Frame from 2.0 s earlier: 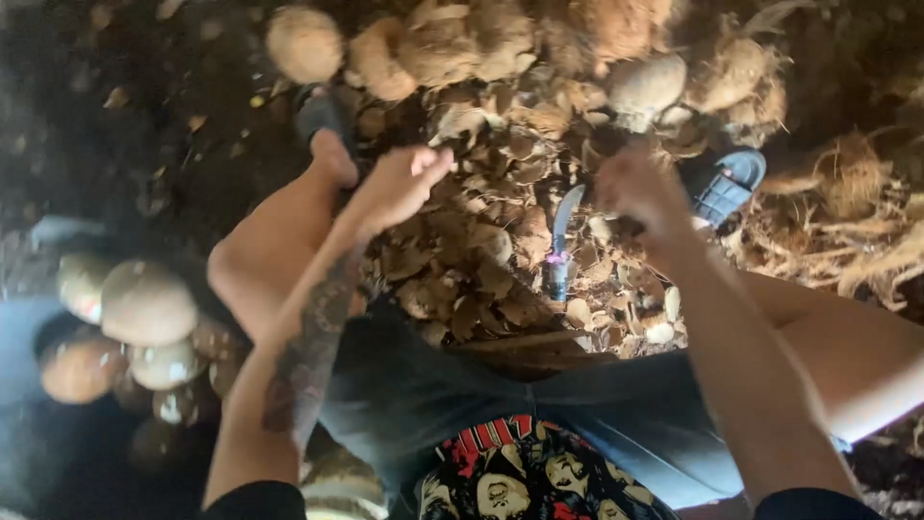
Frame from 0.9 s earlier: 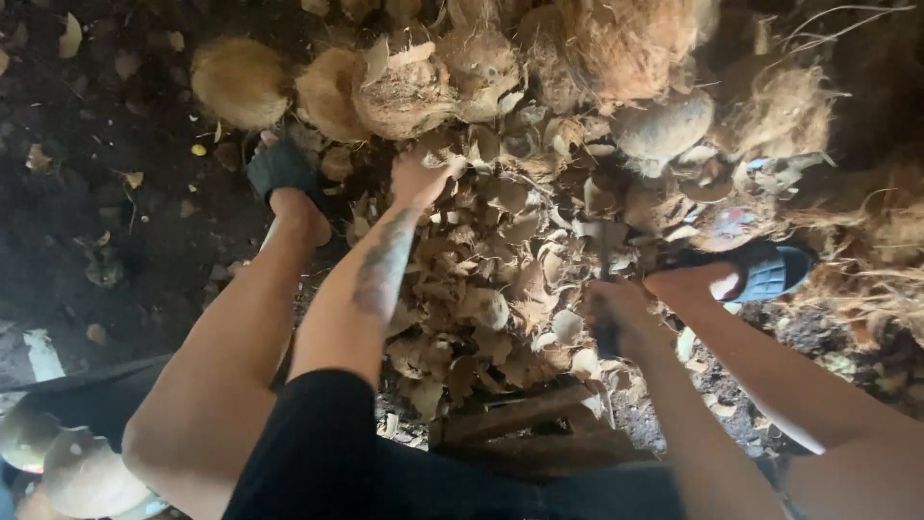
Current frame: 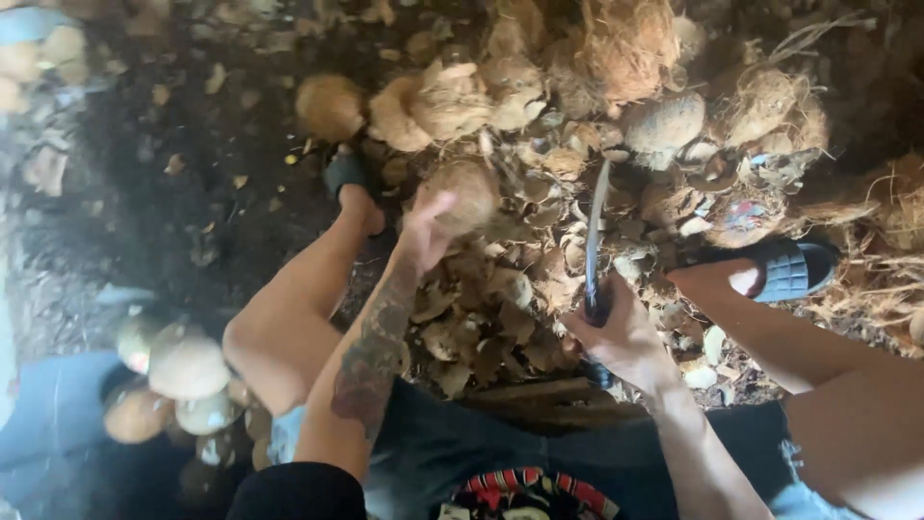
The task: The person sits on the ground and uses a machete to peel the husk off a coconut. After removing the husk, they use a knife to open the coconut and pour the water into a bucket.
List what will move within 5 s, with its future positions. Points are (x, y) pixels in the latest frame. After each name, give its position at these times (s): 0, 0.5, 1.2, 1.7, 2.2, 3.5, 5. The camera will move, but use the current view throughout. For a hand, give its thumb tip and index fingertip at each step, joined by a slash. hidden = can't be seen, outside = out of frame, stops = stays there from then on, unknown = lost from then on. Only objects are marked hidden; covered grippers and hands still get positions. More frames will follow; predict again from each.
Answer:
curved machete: (595, 274) outside (554, 281) (561, 323) stops
brown coconut: (462, 195) (458, 264) (451, 283) (476, 277) (486, 293) (502, 318) (505, 316)
tuft of coconut husk: hidden (496, 242) (497, 261) (510, 280) (518, 306) (534, 285) (653, 240)
left hand: (454, 186)/(426, 178) (444, 241)/(450, 226) (411, 249)/(452, 244) (459, 259)/(477, 242) (499, 320)/(493, 261) (502, 361)/(511, 257) (519, 356)/(520, 284)
right hand: (558, 312)/(577, 310) (547, 421)/(556, 427) (548, 293)/(564, 279) (509, 320)/(517, 265) (518, 310)/(496, 311) (485, 302)/(501, 273) (609, 239)/(595, 238)

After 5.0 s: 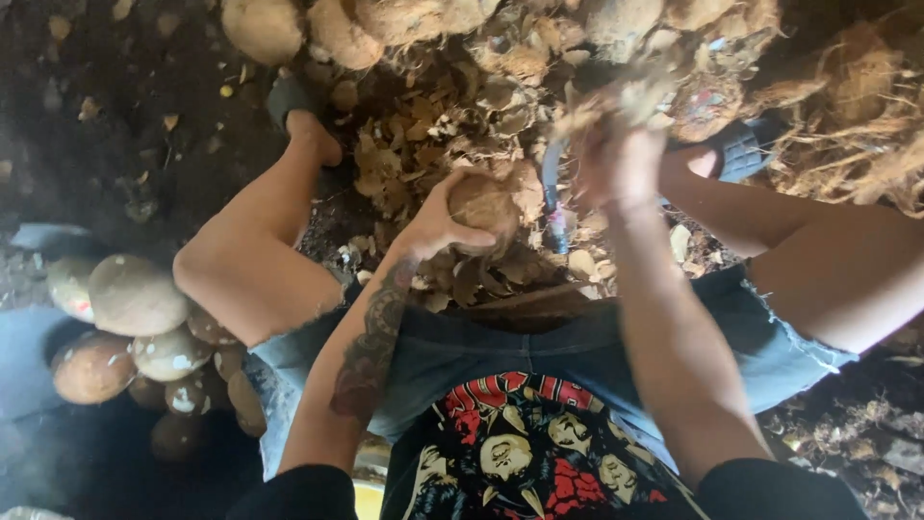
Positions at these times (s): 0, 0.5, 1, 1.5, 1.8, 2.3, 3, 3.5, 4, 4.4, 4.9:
brown coconut: (482, 211) (486, 190) (486, 186) (497, 195) (488, 203) (499, 200) (488, 191) (496, 193) (492, 199) (492, 202) (458, 180)
tuft of coconut husk: (628, 104) (501, 188) (546, 152) (569, 139) (510, 166) (530, 172) (558, 145) (565, 149) (552, 162) (534, 153) (530, 169)
left hand: (500, 247)/(495, 178) (502, 226)/(476, 163) (506, 226)/(480, 152) (504, 244)/(468, 110) (488, 249)/(475, 127) (489, 239)/(489, 114) (479, 234)/(477, 125) (487, 236)/(482, 127) (484, 246)/(485, 150) (488, 246)/(494, 152) (439, 148)/(455, 153)
right hand: (583, 112)/(569, 111) (521, 204)/(491, 175) (522, 159)/(519, 147) (551, 171)/(539, 142) (505, 187)/(493, 160) (495, 203)/(507, 195) (512, 151)/(517, 141) (539, 170)/(545, 162) (546, 185)/(549, 162) (505, 179)/(509, 163) (516, 188)/(506, 165)

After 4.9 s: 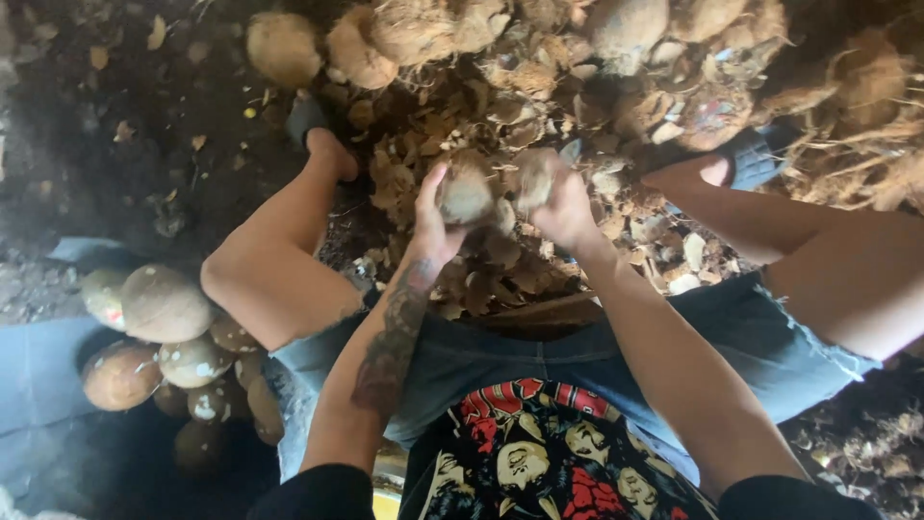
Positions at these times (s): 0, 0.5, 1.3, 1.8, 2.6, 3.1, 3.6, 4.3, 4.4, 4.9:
curved machete: (569, 159) (569, 159) (569, 159) (569, 159) (569, 159) (569, 159) (569, 159) (569, 159) (569, 159) (554, 212)
brown coconut: (466, 192) (490, 210) (482, 208) (490, 220) (477, 203) (494, 195) (508, 201) (476, 169) (465, 162) (447, 204)
tuft of coconut husk: (536, 179) (537, 164) (582, 146) (549, 168) (549, 154) (645, 118) outside hidden hidden hidden
left hand: (446, 161)/(463, 167) (492, 171)/(475, 171) (454, 182)/(481, 156) (465, 220)/(501, 167) (452, 168)/(475, 163) (465, 148)/(502, 146) (492, 163)/(515, 172) (458, 125)/(473, 137) (437, 115)/(461, 125) (415, 166)/(442, 165)
right hand: (523, 198)/(512, 176) (528, 175)/(536, 156) (558, 165)/(561, 158) (531, 191)/(544, 179) (517, 179)/(520, 154) (597, 151)/(606, 146) outside (652, 140)/(664, 143) (573, 176)/(567, 190) (543, 211)/(568, 202)

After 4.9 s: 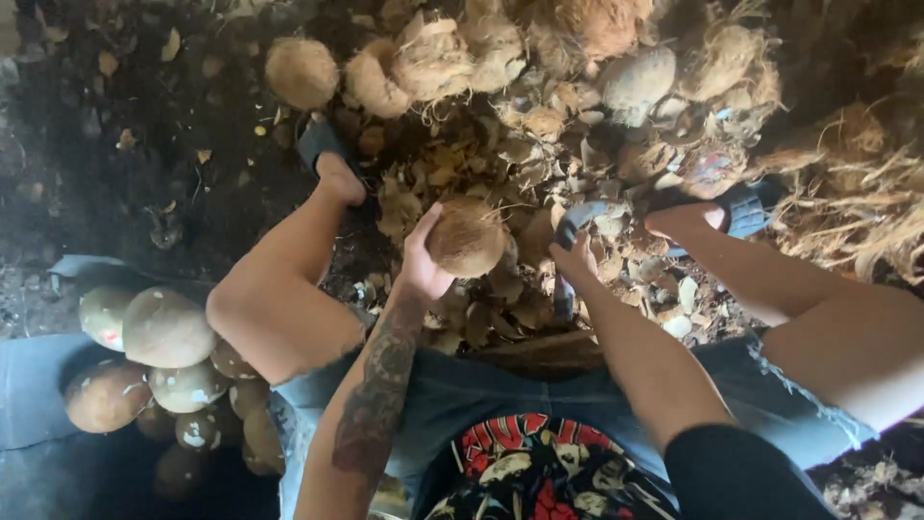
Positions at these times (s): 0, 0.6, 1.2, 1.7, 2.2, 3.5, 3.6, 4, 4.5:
curved machete: (567, 253) (585, 243) (503, 272) (521, 269) (517, 273) (516, 253) (529, 255) (557, 230) (583, 220)
brown coconut: (466, 238) (476, 230) (464, 221) (472, 227) (477, 230) (471, 223) (472, 222) (496, 237) (480, 229)
left hand: (439, 200)/(464, 200) (463, 204)/(475, 200) (446, 196)/(463, 194) (461, 198)/(466, 197) (464, 198)/(474, 196) (456, 187)/(448, 193) (450, 192)/(456, 194) (489, 207)/(489, 199) (434, 208)/(475, 199)
right hand: (548, 245)/(572, 237) (549, 289)/(552, 257) (521, 302)/(517, 255) (531, 313)/(519, 295) (533, 313)/(513, 316) (524, 293)/(525, 286) (529, 290)/(526, 281) (519, 218)/(523, 218) (575, 202)/(573, 212)

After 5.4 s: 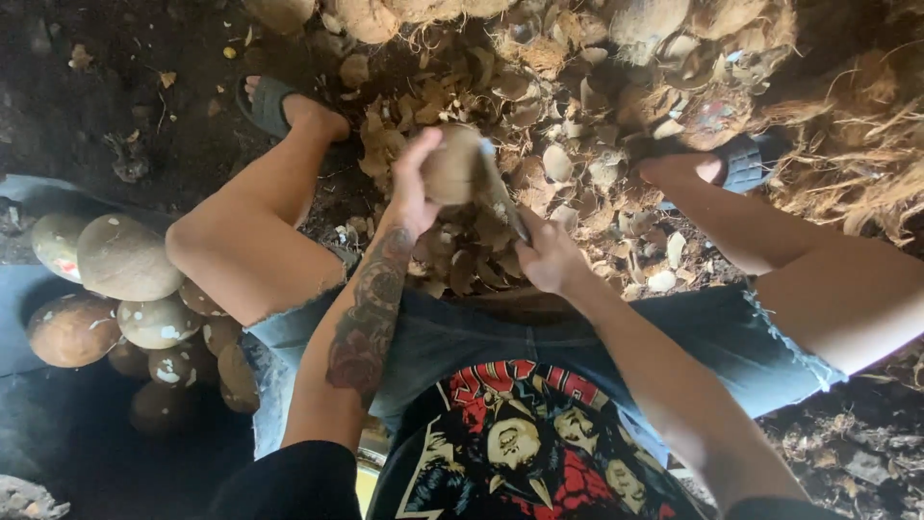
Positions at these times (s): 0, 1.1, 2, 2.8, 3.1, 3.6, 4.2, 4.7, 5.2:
curved machete: (508, 207) (527, 227) (577, 238) (515, 200) (552, 227) (517, 207) (548, 196) (562, 217) (522, 178)
brown coconut: (452, 165) (451, 167) (455, 166) (460, 166) (458, 153) (461, 161) (465, 174) (468, 181) (446, 168)
left hand: (435, 128)/(437, 131) (423, 133)/(447, 129) (435, 136)/(450, 141) (463, 139)/(466, 124) (436, 126)/(451, 120) (430, 133)/(462, 121) (428, 148)/(453, 138) (458, 139)/(459, 138) (419, 141)/(437, 140)
right hand: (519, 248)/(515, 223) (523, 240)/(524, 237) (520, 237)/(514, 217) (519, 235)/(519, 228) (539, 268)/(523, 271) (522, 241)/(514, 250) (534, 223)/(524, 226) (547, 255)/(528, 254) (524, 236)/(514, 235)

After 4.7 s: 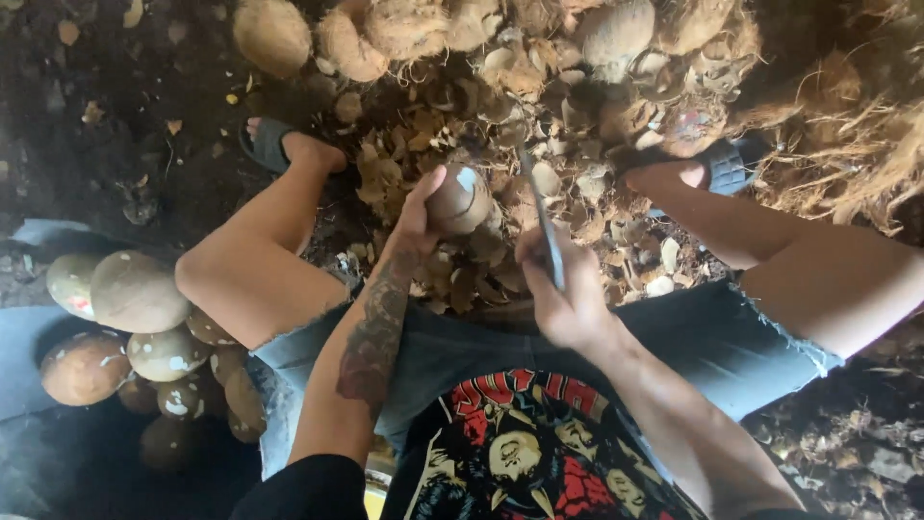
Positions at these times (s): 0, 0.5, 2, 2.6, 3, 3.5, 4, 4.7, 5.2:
curved machete: (544, 224) (506, 193) (526, 255) (487, 217) (532, 262) (548, 246) (527, 195) (499, 224) (567, 190)
brown coconut: (458, 201) (436, 190) (443, 182) (435, 185) (445, 183) (440, 182) (435, 183) (437, 192) (427, 172)
left hand: (445, 162)/(447, 162) (408, 167)/(425, 165) (419, 154)/(436, 154) (424, 170)/(426, 153) (428, 152)/(452, 162) (418, 159)/(433, 154) (409, 165)/(428, 155) (419, 161)/(442, 157) (385, 150)/(426, 148)
right hand: (534, 261)/(514, 262) (513, 247)/(503, 247) (510, 264)/(494, 247) (499, 271)/(490, 270) (523, 282)/(498, 277) (539, 255)/(515, 252) (530, 249)/(514, 244) (507, 269)/(487, 269) (531, 265)/(512, 246)

